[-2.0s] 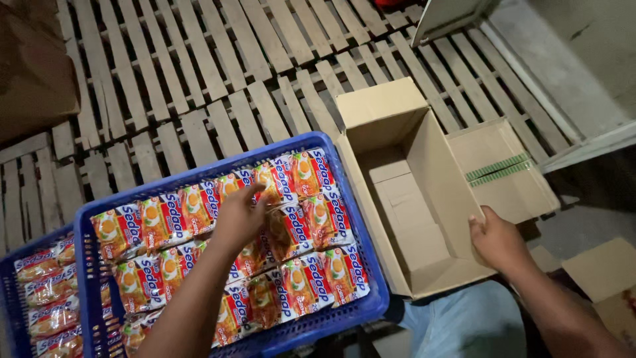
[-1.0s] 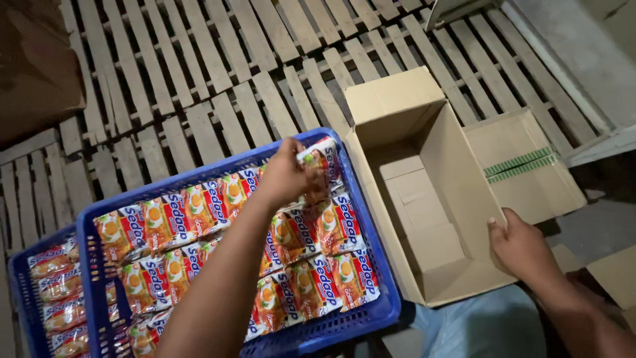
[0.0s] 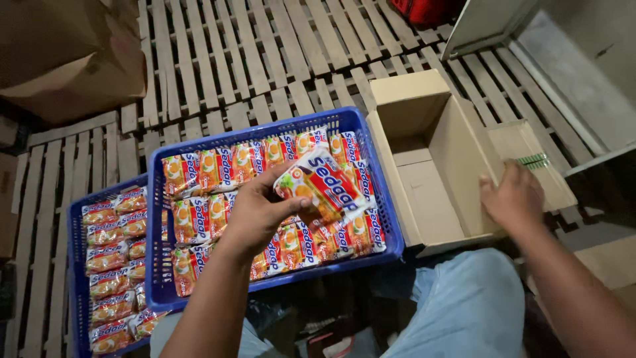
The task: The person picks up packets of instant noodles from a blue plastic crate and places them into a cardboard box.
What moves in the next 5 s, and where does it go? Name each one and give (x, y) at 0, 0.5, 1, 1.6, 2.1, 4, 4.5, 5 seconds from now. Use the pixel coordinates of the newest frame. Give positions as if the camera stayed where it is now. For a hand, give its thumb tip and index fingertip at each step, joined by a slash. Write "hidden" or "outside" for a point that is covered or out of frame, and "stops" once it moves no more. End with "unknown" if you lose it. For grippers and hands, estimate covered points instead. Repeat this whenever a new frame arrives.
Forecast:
open cardboard box: (432, 169) (435, 153) stops
Sedaap noodle packet: (322, 187) (359, 212) (435, 180) (442, 138) (437, 135) (434, 234) (436, 237) (449, 227)
left hand: (308, 202)/(302, 167) (352, 222)/(340, 174) (314, 253)/(307, 248) (313, 257)/(308, 257) (306, 258)/(307, 252) unknown
right hand: (484, 177)/(508, 161) (378, 225)/(376, 201) (454, 192)/(457, 176) (455, 142)/(462, 136) (413, 146)/(412, 148) (456, 228)/(452, 233) (456, 232)/(451, 236) (475, 219)/(452, 217)

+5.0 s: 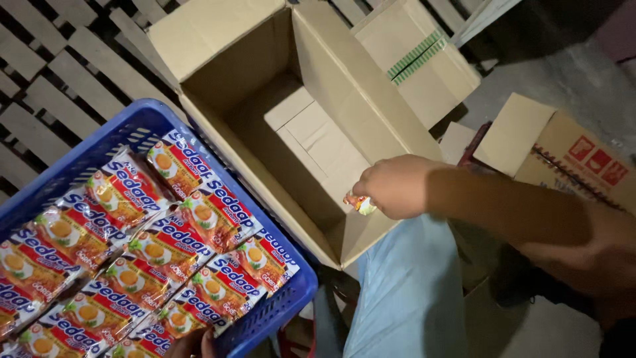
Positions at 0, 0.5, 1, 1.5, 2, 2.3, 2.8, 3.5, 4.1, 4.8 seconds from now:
Sedaap noodle packet: (219, 216) (219, 216) (212, 220) (217, 234) (184, 228) (185, 198) (243, 171) (346, 182) (351, 184) (353, 184)
right hand: (385, 200)/(359, 200) (297, 192)/(285, 179) (219, 209)/(182, 189) (209, 225)/(213, 202) (201, 236)/(183, 157) (210, 206)/(207, 158) (272, 164)/(280, 138) (348, 197)/(342, 175) (378, 177)/(373, 181) (372, 181)/(374, 180)

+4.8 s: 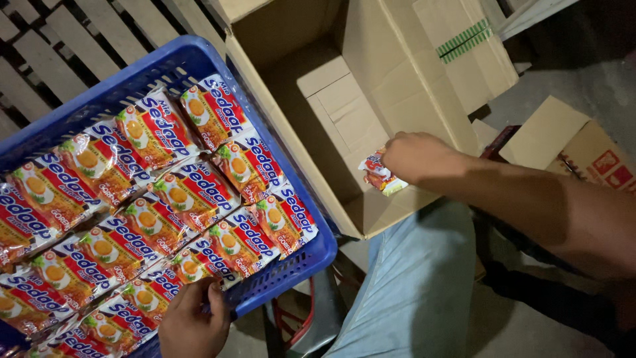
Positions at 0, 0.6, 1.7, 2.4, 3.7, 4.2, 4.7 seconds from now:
Sedaap noodle packet: (155, 129) (155, 129) (157, 132) (140, 101) (380, 137) (366, 149) (367, 144)
left hand: (215, 285)/(218, 280) (215, 294)/(216, 286) (153, 318)/(152, 317) (145, 322)/(154, 322) unknown
right hand: (397, 166)/(399, 166) (403, 166)/(392, 161) (138, 116)/(169, 92) (160, 121)/(124, 41) (388, 170)/(373, 122) (386, 154)/(386, 157) (410, 162)/(398, 160)

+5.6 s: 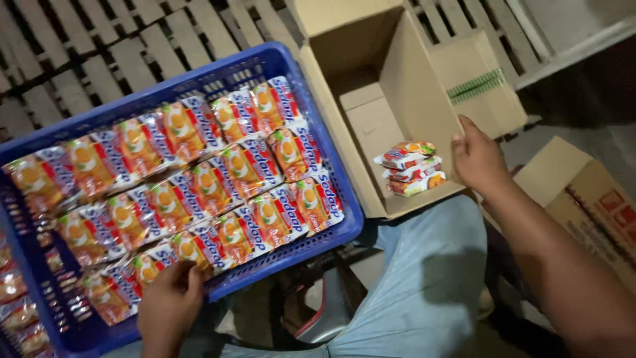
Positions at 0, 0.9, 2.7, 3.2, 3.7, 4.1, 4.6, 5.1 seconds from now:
Sedaap noodle packet: (252, 167) (252, 167) (426, 98) (371, 151) (380, 165) (382, 159) (385, 149) (396, 141)
left hand: (197, 270)/(195, 267) (248, 163)/(236, 131) unknown
right hand: (457, 138)/(460, 116) (460, 139)/(457, 125) (472, 101)/(465, 63) (397, 134)/(395, 138) (402, 157)/(398, 159) (414, 146)/(406, 150) (418, 158)/(409, 159) (422, 130)/(414, 110)

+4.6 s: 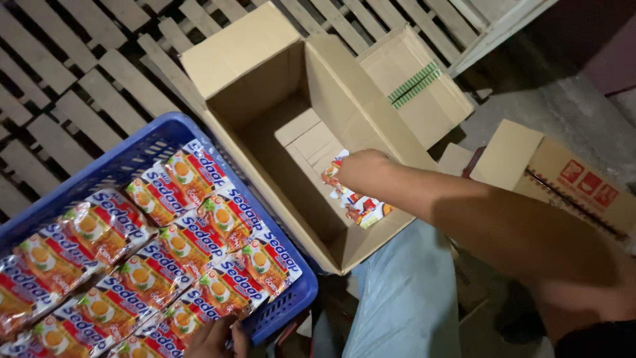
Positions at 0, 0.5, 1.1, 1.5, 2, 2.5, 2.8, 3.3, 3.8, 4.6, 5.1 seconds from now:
open cardboard box: (316, 149) (316, 149) (314, 149) (322, 143) (336, 143) (335, 140) (327, 142) (313, 140) stops
Sedaap noodle packet: (106, 227) (106, 227) (106, 227) (106, 227) (106, 227) (123, 220) (142, 244) (218, 278) (298, 236) (323, 157) (327, 166)
left hand: (236, 322)/(236, 314) (236, 321)/(235, 314) (237, 324)/(236, 323) (210, 319)/(220, 314) (67, 263)/(75, 251) (92, 245)/(45, 224) (77, 286)/(81, 256) (155, 317)/(152, 307) (220, 313)/(217, 292) (213, 332)/(212, 327) (216, 333)/(214, 334)
right hand: (365, 185)/(357, 186) (355, 168)/(343, 145) (403, 158)/(398, 140) (406, 157)/(396, 142) (407, 153)/(404, 143) (409, 153)/(403, 141) (401, 160)/(392, 143) (328, 279)/(322, 258) (338, 252)/(310, 242) (334, 155)/(329, 154) (345, 160)/(331, 164)

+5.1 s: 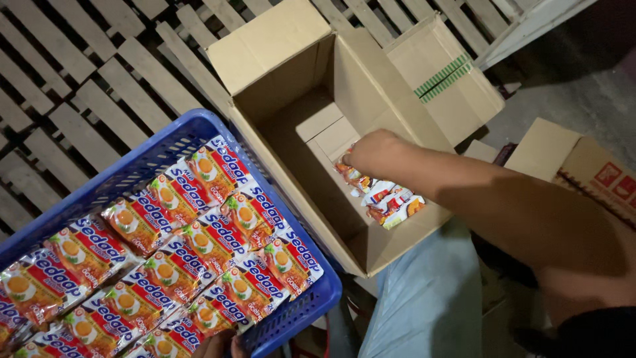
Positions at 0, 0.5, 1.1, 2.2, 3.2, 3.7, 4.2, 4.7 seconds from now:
open cardboard box: (338, 144) (338, 144) (338, 144) (333, 151) (357, 139) (369, 127) (380, 116) (352, 126)
Sedaap noodle packet: (349, 167) (344, 167) (348, 161) (359, 157) stops
Sedaap noodle packet: (87, 253) (87, 253) (87, 253) (87, 253) (87, 253) (87, 253) (91, 256) (23, 336)
left hand: (238, 334)/(236, 334) (235, 334)/(233, 330) (230, 337)/(231, 329) (233, 332)/(228, 318) (154, 328)/(168, 327) (74, 278)/(44, 249) (75, 277)/(58, 253) outside
right hand: (369, 163)/(353, 166) (360, 176)/(348, 169) (371, 172)/(361, 177) (414, 163)/(420, 133) (432, 165)/(430, 135) unknown

